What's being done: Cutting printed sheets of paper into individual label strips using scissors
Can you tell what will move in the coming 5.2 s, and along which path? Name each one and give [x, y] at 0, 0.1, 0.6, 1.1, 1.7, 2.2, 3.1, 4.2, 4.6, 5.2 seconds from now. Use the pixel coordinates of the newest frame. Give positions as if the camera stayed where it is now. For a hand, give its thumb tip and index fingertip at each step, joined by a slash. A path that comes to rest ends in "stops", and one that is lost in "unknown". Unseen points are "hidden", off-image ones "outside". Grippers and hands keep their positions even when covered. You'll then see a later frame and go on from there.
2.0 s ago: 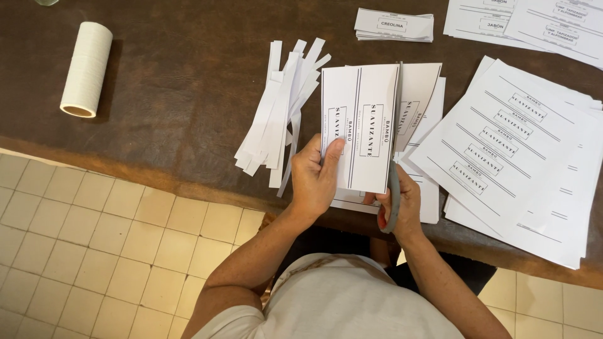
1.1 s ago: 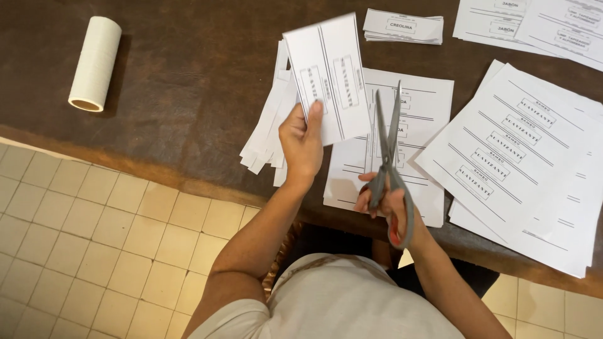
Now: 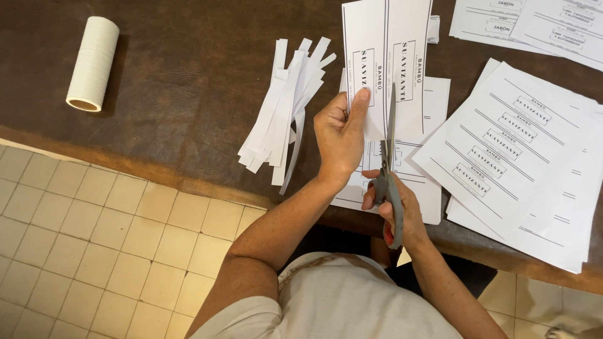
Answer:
grey and red scissors: [389, 169] [388, 169] [387, 166] [386, 166] [395, 159] [398, 156] [401, 188] [415, 198] [437, 210] [523, 233]
bunch of Suavizante label strips: [386, 68] [384, 67] [384, 67] [385, 66] [395, 89] [398, 95] [357, 155] [395, 171] [372, 137] [385, 131]
left hand: [361, 95]/[367, 117] [360, 94]/[365, 118] [360, 93]/[365, 116] [360, 92]/[365, 117] [371, 107]/[372, 135] [377, 117]/[374, 147] [365, 98]/[367, 95] [380, 148]/[405, 130] [360, 115]/[381, 109] [378, 103]/[390, 99]
right hand: [383, 208]/[364, 174] [383, 204]/[365, 174] [376, 206]/[366, 176] [375, 203]/[368, 177] [389, 197]/[368, 166] [386, 185]/[377, 184] [397, 212]/[401, 224] [412, 231]/[403, 218] [423, 241]/[424, 211] [491, 266]/[494, 238]

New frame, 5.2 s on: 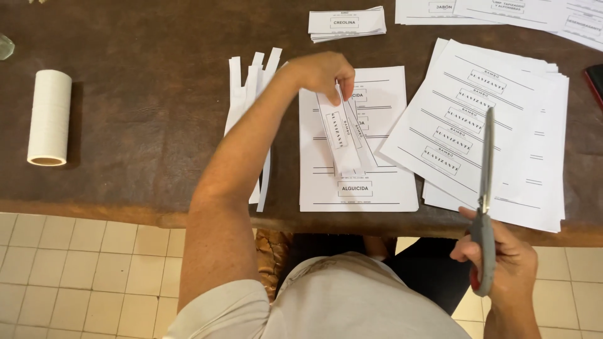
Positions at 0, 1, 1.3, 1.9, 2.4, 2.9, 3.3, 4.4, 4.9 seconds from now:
grey and red scissors: [484, 207] [502, 158] [502, 158] [502, 158] [502, 158] [502, 158] [505, 152] outside [542, 169]
bunch of Suavizante label strips: [345, 130] [352, 136] [358, 130] [353, 121] [348, 3] outside outside outside hidden
printed Suavizante label sheet: [464, 120] [464, 120] [464, 120] [464, 120] [464, 120] [464, 120] [464, 120] [430, 117] [384, 135]
left hand: [335, 104]/[345, 98] [344, 129]/[357, 98] [342, 121]/[353, 100] [340, 126]/[338, 96] [317, 9]/outside outside [389, 69]/[394, 53] [396, 182]/[405, 181] [365, 186]/[328, 150]
right hand: [462, 244]/[464, 215] [449, 174]/[472, 152] [370, 164]/[390, 120] [363, 135]/[375, 104] [443, 131]/[454, 124] [527, 221]/[539, 211] [491, 190]/[517, 175] [601, 201]/outside [463, 188]/[492, 162]

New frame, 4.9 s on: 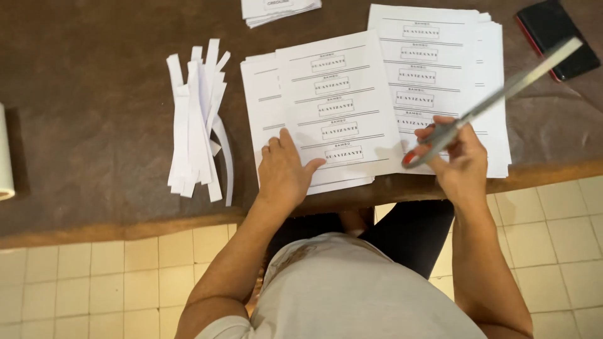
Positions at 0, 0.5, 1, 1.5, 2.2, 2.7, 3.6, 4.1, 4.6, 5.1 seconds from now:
grey and red scissors: [471, 117] [423, 100] [424, 105] [422, 103] [420, 103] [389, 178] [386, 163] [385, 163] [389, 151] [389, 142]
printed Suavizante label sheet: [336, 108] [338, 109] [340, 111] [343, 106] [334, 91] [271, 21] [311, 27] [311, 27] [322, 49] [318, 55]
left hand: [322, 162]/[281, 133] [303, 136]/[275, 133] [325, 120]/[293, 108] [317, 102]/[297, 112] [297, 123]/[296, 114] [219, 77]/[229, 89] [248, 76]/[255, 87] [246, 76]/[254, 88] [255, 93]/[260, 105] [250, 92]/[257, 107]
right hand: [412, 148]/[434, 118] [385, 122]/[397, 102] [385, 123]/[399, 103] [385, 123]/[398, 102] [390, 137]/[391, 112] [387, 215]/[370, 181] [381, 197]/[367, 166] [372, 196]/[371, 171] [378, 190]/[367, 171] [357, 172]/[365, 169]

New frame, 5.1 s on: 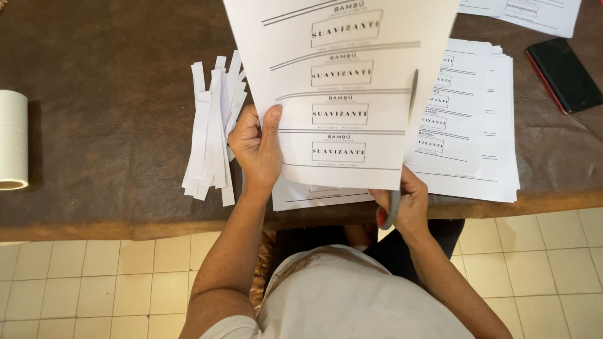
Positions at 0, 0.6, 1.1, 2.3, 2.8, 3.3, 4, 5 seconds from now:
grey and red scissors: [402, 160] [412, 140] [414, 115] [365, 53] [386, 82] [373, 165] [383, 152] [387, 143]
printed Suavizante label sheet: [341, 74] [346, 99] [335, 120] [265, 108] [285, 85] [240, 58] [280, 68] [286, 77]
left hand: [273, 105]/[279, 118] [279, 124]/[281, 137] [265, 144]/[268, 156] [209, 137]/[212, 148] [339, 162]/[323, 117] [251, 96]/[251, 84] [282, 107]/[301, 115] [282, 123]/[301, 121]
right hand: [367, 187]/[375, 185] [383, 169]/[384, 173] [388, 147]/[388, 156] [330, 83]/[337, 68] [334, 92]/[348, 91] [370, 198]/[353, 171] [383, 186]/[358, 158] [370, 175]/[362, 152]

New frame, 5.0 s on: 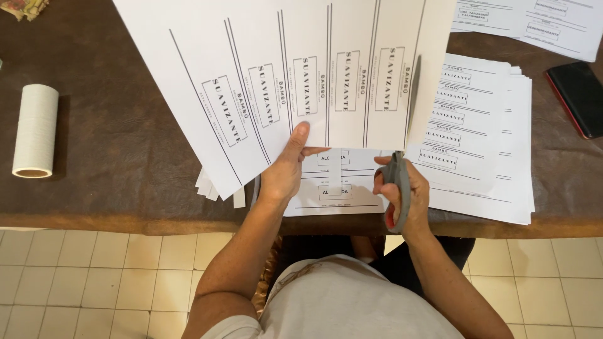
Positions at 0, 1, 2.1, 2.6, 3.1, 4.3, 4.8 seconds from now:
grey and red scissors: [400, 155] [404, 131] [403, 118] [363, 184] [371, 169] [388, 144] [392, 136]
printed Suavizante label sheet: [305, 86] [304, 121] [294, 93] [270, 45] [298, 51] [319, 78] [320, 88]
left hand: [299, 130]/[316, 128] [298, 155]/[308, 144] [285, 131]/[285, 132] [227, 95]/[241, 103] [248, 94]/[264, 102] [266, 112]/[280, 123] [269, 122]/[283, 131]
right hand: [383, 186]/[375, 162] [392, 149]/[382, 155] [354, 125]/[370, 121] [358, 216]/[342, 185] [369, 202]/[350, 172] [362, 172]/[365, 172] [370, 170]/[372, 167]

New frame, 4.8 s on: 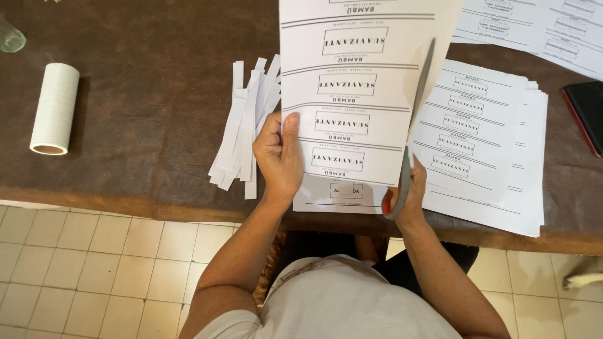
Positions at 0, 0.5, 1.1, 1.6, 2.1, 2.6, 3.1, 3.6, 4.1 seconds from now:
grey and red scissors: [409, 139] [415, 128] [408, 118] [361, 129] [446, 117] [439, 129] [399, 172] [407, 164] [404, 161]
printed Suavizante label sheet: [346, 85] [347, 99] [337, 120] [292, 115] [339, 132] [338, 95] [314, 72] stops
left hand: [293, 114]/[304, 125] [295, 125]/[305, 135] [287, 144]/[296, 155] [255, 142]/[263, 153] [278, 143]/[281, 153] [297, 138]/[297, 131] [261, 106]/[264, 112] [266, 108]/[268, 117] [265, 107]/[268, 117]
right hand: [385, 171]/[386, 169] [387, 163]/[392, 174] [391, 145]/[395, 164] [351, 136]/[342, 141] [394, 140]/[414, 131] [388, 134]/[399, 134] [395, 201]/[375, 170] [409, 197]/[382, 165] [401, 195]/[381, 168]

